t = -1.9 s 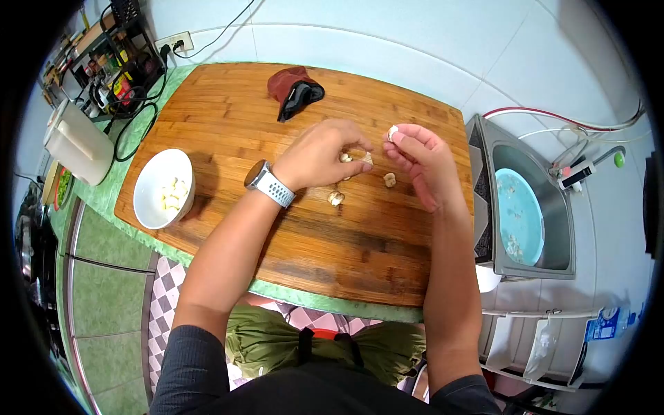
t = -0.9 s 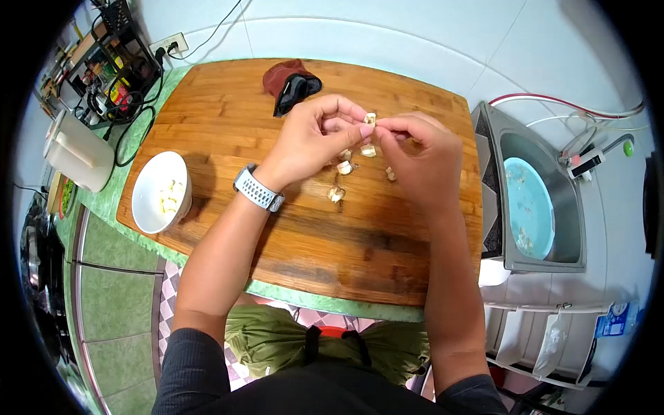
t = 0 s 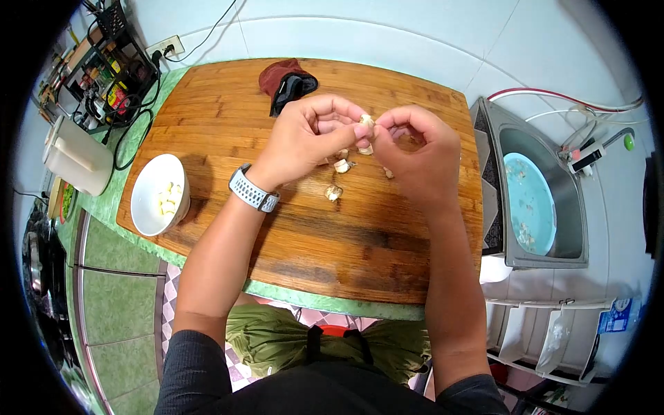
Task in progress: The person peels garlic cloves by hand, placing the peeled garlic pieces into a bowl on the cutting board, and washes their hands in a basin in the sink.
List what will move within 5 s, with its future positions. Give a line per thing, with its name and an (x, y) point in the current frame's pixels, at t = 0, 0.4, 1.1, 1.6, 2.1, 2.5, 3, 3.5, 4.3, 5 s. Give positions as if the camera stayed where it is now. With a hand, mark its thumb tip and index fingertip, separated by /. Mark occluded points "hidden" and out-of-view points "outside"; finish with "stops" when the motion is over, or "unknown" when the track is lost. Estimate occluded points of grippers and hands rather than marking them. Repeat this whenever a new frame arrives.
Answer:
small garlic clove: (366, 121) (364, 115) (368, 120) (364, 114) (367, 117) (365, 113) (346, 97) (132, 142) hidden hidden
papery garlic skin: hidden hidden hidden hidden (380, 117) (380, 116) (418, 89) hidden hidden hidden
left hand: (359, 130)/(362, 124) (358, 119)/(369, 109) (365, 130)/(363, 109) (354, 119)/(351, 95) (360, 120)/(361, 106) (361, 123)/(362, 110) (339, 102)/(349, 94) (127, 153)/(127, 144) (225, 150)/(221, 135) (343, 125)/(340, 118)
right hand: (376, 131)/(383, 129) (373, 125)/(378, 117) (375, 127)/(381, 125) (374, 121)/(377, 116) (378, 124)/(383, 123) (377, 125)/(383, 123) (428, 99)/(426, 93) (543, 180)/(547, 175) (556, 189)/(556, 181) (367, 155)/(366, 140)

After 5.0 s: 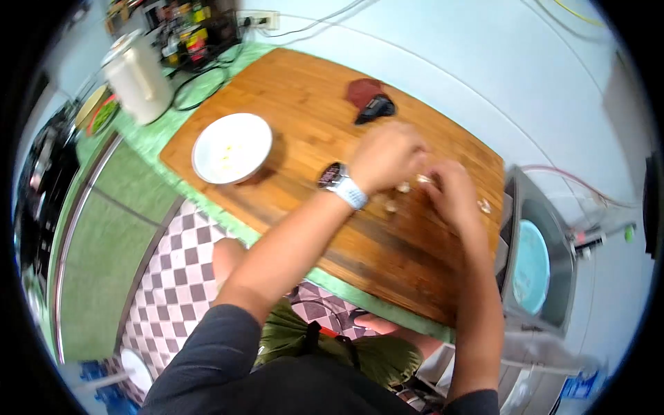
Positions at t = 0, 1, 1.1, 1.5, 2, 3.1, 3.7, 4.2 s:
garlic clove: (423, 178) (452, 172) (455, 170) (459, 169) (451, 173) (457, 170) (451, 170) (457, 168)
left hand: (422, 156)/(420, 149) (443, 168)/(442, 160) (442, 164)/(439, 158) (431, 179)/(426, 167) (443, 175)/(449, 163) (452, 170)/(454, 158) (447, 168)/(451, 161) (453, 169)/(456, 158)
right hand: (425, 185)/(427, 173) (447, 175)/(460, 164) (452, 174)/(465, 163) (459, 176)/(469, 161) (450, 180)/(464, 160) (462, 183)/(469, 183) (471, 179)/(472, 179) (463, 181)/(468, 174)

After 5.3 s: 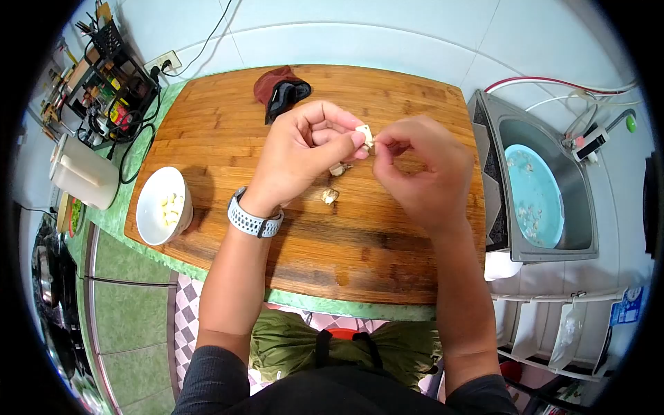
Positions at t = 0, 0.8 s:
right hand: (382, 149)/(389, 143) (389, 138)/(396, 133)

